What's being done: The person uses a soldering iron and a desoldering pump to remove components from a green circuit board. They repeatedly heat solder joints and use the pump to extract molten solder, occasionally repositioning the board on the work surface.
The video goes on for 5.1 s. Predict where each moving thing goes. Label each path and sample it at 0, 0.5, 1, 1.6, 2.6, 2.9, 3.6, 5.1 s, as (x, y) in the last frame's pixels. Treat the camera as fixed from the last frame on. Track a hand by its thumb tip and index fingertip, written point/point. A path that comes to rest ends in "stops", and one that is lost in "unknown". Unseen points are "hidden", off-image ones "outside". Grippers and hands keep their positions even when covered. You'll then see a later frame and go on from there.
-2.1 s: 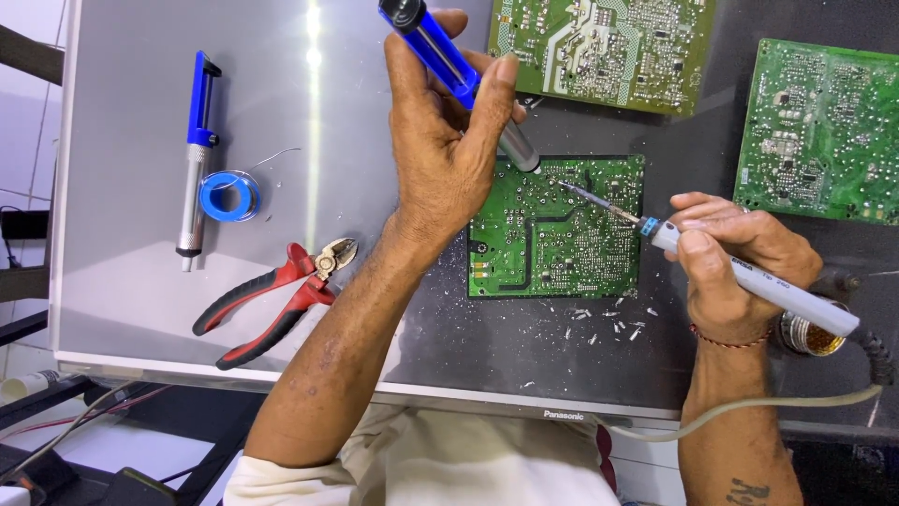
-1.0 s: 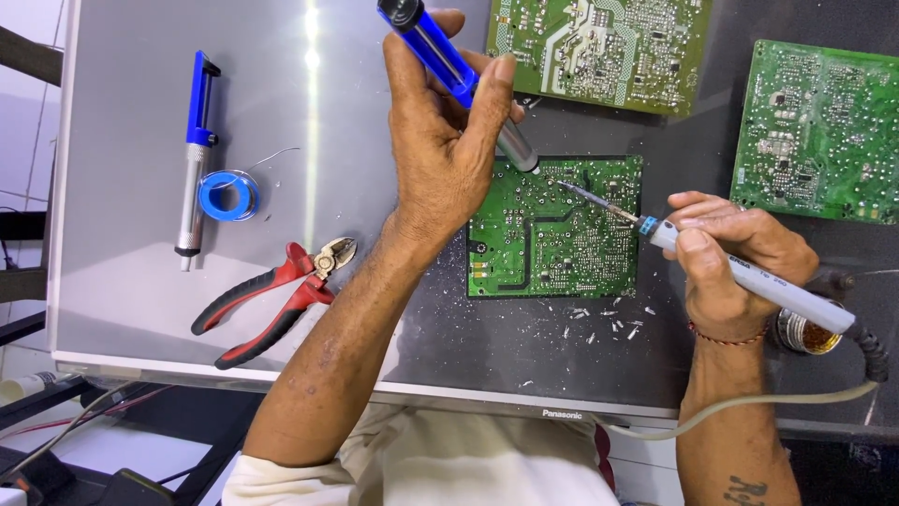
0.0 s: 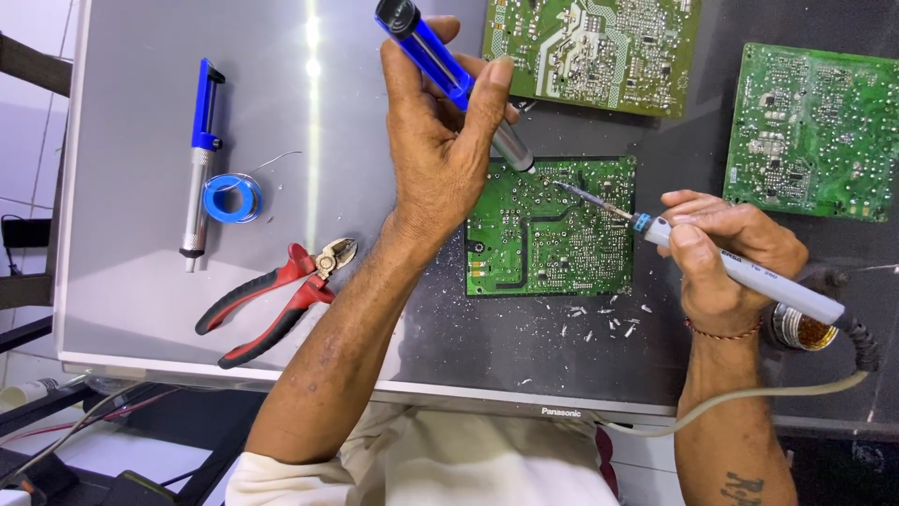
blue and silver desoldering pump: (462, 93) (482, 61) (532, 122) (525, 67) (495, 94) (496, 95) (499, 97) (467, 93)
grey soldering iron: (697, 246) (706, 251) (708, 252) (704, 252) (693, 248) (694, 247) (696, 248) (719, 250)
left hand: (502, 70)/(458, 37) (492, 16)/outside outside/(560, 121) (539, 19)/(546, 12) (530, 79)/(500, 55) (533, 79)/(503, 58) (536, 82)/(507, 56) (481, 63)/(457, 54)
right hand: (684, 224)/(688, 232) (691, 222)/(685, 234) (687, 223)/(685, 229) (684, 224)/(682, 226) (681, 221)/(687, 229) (682, 222)/(685, 231) (683, 221)/(683, 233) (718, 224)/(717, 229)

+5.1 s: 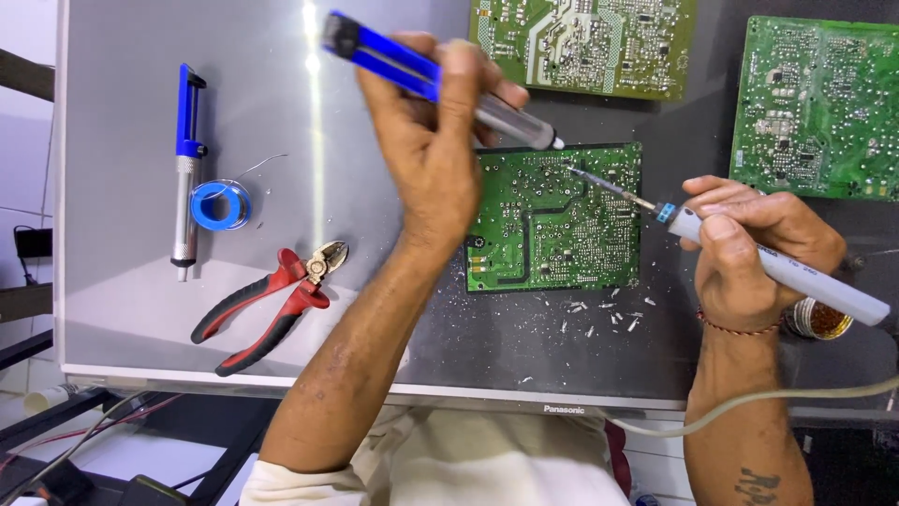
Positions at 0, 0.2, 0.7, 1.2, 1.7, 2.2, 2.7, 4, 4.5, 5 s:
blue and silver desoldering pump: (444, 90) (393, 70) (429, 82) (451, 91) (458, 95) (459, 96) (430, 97) hidden (618, 167) (479, 152)
grey soldering iron: (721, 242) (736, 229) (731, 235) (723, 239) (715, 238) (717, 238) (794, 276) (743, 388) (743, 384) (802, 396)
left hand: (455, 58)/(431, 49) (381, 32)/(362, 20) (447, 52)/(421, 31) (479, 63)/(452, 42) (485, 68)/(462, 47) (491, 69)/(465, 45) (461, 38)/(438, 39) outside (684, 228)/(646, 160) (511, 192)/(490, 177)
right hand: (719, 215)/(719, 219) (740, 205)/(742, 212) (719, 214)/(717, 210) (712, 211)/(713, 213) (703, 212)/(705, 215) (704, 211)/(708, 214) (804, 256)/(807, 257) (736, 366)/(729, 350) (732, 364)/(730, 345) (807, 408)/(788, 340)

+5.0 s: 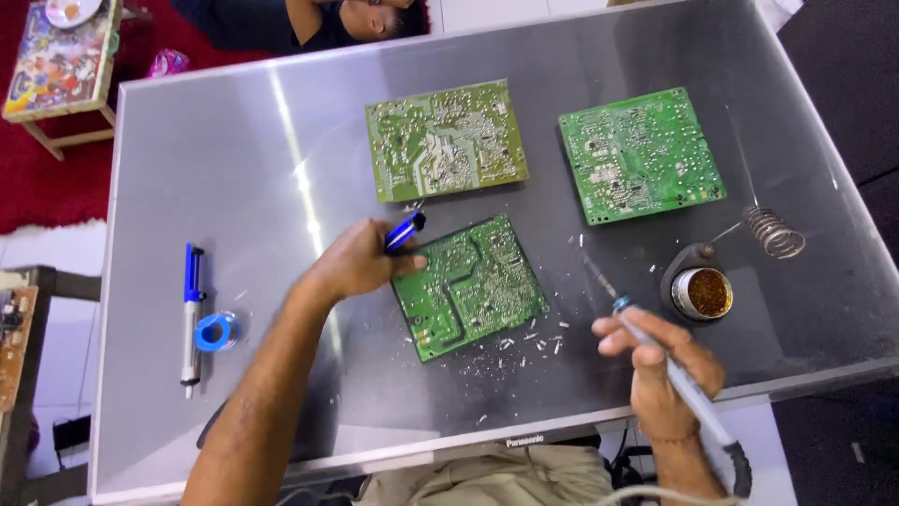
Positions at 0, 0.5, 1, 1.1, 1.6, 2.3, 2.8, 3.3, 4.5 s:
blue and silver desoldering pump: (392, 240) (324, 136) (376, 123) (371, 120) (538, 161) (574, 173) (596, 147) (393, 174) (319, 273)
grey soldering iron: (655, 347) (649, 333) (636, 349) (639, 348) (710, 389) (745, 415) (743, 417) (728, 432) (586, 169)
dark green circuit board with black lines: (468, 287) (426, 152) (443, 163) stops
bright green circuit board: (641, 156) (641, 156) (641, 156) (641, 156) (641, 156) (641, 156) (656, 146) (503, 143) (415, 276)
left hand: (423, 262)/(407, 256) (368, 120)/(365, 119) (409, 120)/(403, 123) (405, 120)/(397, 125) (565, 179)/(539, 186) (633, 166)/(596, 169) (642, 144)/(600, 143) (459, 154)/(427, 149) (360, 263)/(346, 262)
right hand: (652, 353)/(637, 309) (652, 346)/(641, 300) (640, 365)/(628, 320) (642, 365)/(628, 320) (724, 431)/(704, 370) (761, 454)/(734, 390) (754, 453)/(729, 393) (759, 487)/(733, 415) (600, 153)/(579, 154)

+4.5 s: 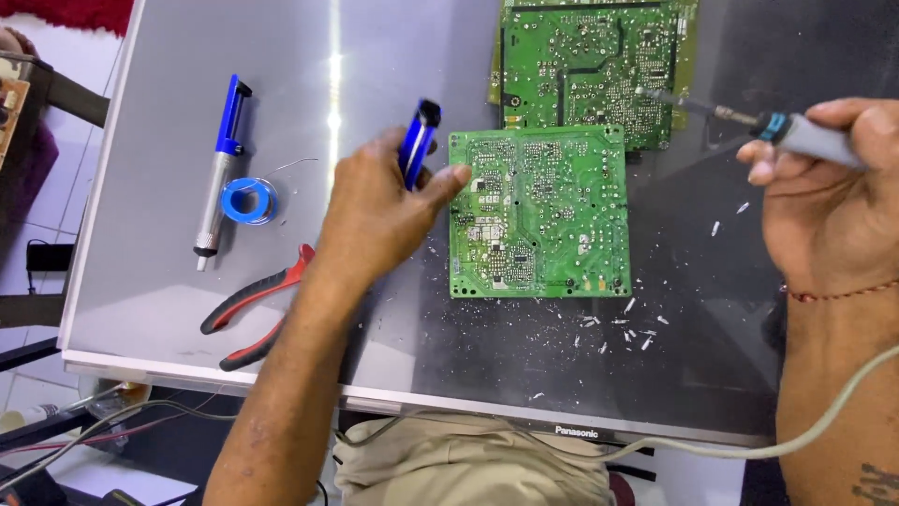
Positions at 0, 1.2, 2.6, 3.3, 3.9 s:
blue and silver desoldering pump: (410, 169) (422, 124) (450, 169) (488, 105) (631, 82)
grey soldering iron: (822, 142) (660, 221) (725, 173) (861, 144) outside
bright green circuit board: (538, 212) (506, 200) (587, 218) (608, 209) (596, 203)
left hand: (470, 172)/(444, 166) (444, 86)/(451, 88) (506, 165)/(473, 185) (553, 119)/(534, 106) (637, 117)/(649, 111)
right hand: (868, 125)/(817, 119) (675, 197)/(661, 203) (747, 132)/(704, 152) outside/(847, 113) outside/(892, 99)

